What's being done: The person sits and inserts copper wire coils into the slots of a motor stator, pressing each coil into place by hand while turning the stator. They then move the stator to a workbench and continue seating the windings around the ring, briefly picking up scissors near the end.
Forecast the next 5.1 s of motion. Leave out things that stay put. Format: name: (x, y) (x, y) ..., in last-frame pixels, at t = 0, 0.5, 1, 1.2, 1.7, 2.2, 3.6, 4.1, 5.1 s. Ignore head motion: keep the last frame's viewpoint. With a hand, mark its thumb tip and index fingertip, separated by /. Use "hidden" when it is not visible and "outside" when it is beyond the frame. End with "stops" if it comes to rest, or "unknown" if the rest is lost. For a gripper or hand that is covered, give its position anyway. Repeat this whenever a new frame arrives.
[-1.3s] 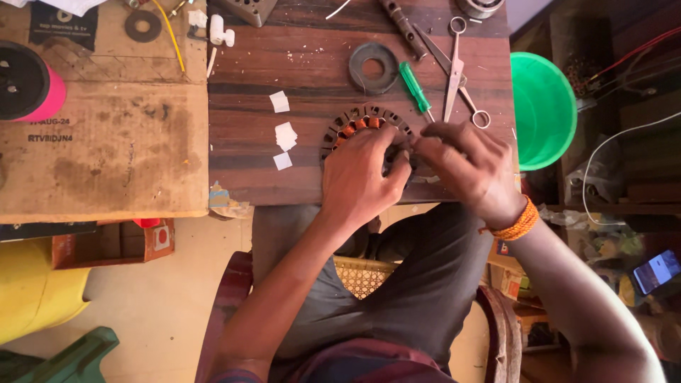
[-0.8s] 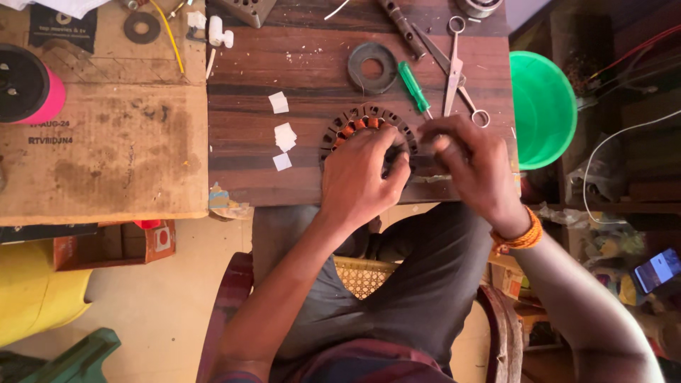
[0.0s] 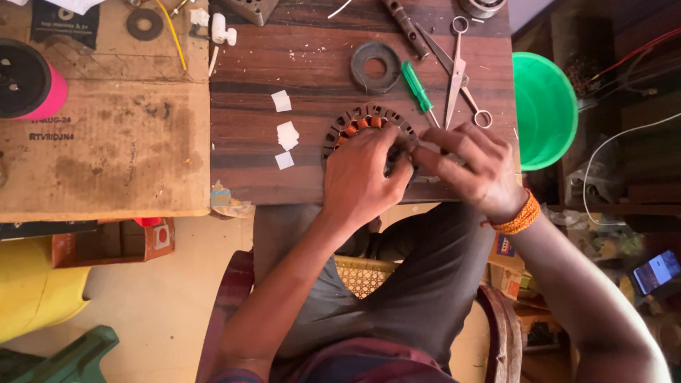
steel scissors: (458, 76) (458, 76) (458, 76) (458, 76) (458, 76) (458, 76) (458, 76) (458, 76) (530, 263)
left hand: (406, 155)/(396, 143) (407, 154)/(398, 142) (407, 154)/(398, 142) (406, 154)/(399, 142) (404, 153)/(394, 140) (407, 154)/(398, 142) (407, 154)/(396, 144) (404, 154)/(398, 150) (404, 164)/(399, 157)
right hand: (433, 169)/(418, 147) (439, 143)/(435, 131) (436, 146)/(435, 126) (450, 133)/(453, 101) (439, 163)/(421, 141) (432, 146)/(428, 137) (429, 166)/(420, 151) (490, 82)/(493, 75) (516, 278)/(514, 272)

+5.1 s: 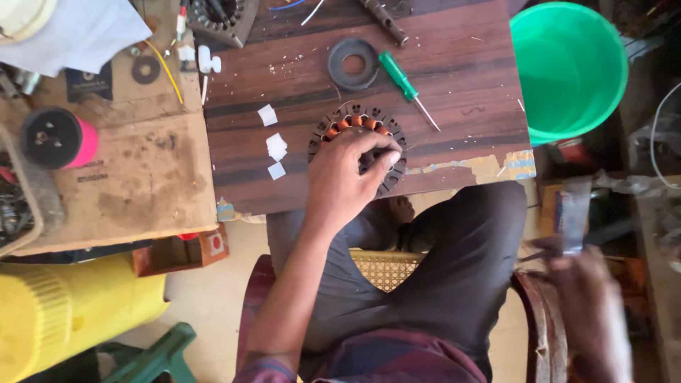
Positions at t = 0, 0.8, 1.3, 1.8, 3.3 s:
motor stator with copper coils: (358, 150) (353, 151) (355, 149) (353, 149) (366, 136)
steel scissors: (564, 245) (434, 189) (423, 193) (420, 192) (465, 79)
left hand: (396, 155)/(391, 149) (397, 155)/(393, 148) (401, 155)/(395, 150) (400, 156)/(395, 151) (372, 191)/(335, 82)
right hand: (551, 261)/(550, 255) (436, 222)/(442, 183) (433, 233)/(435, 193) (430, 228)/(432, 194) (512, 100)/(501, 93)

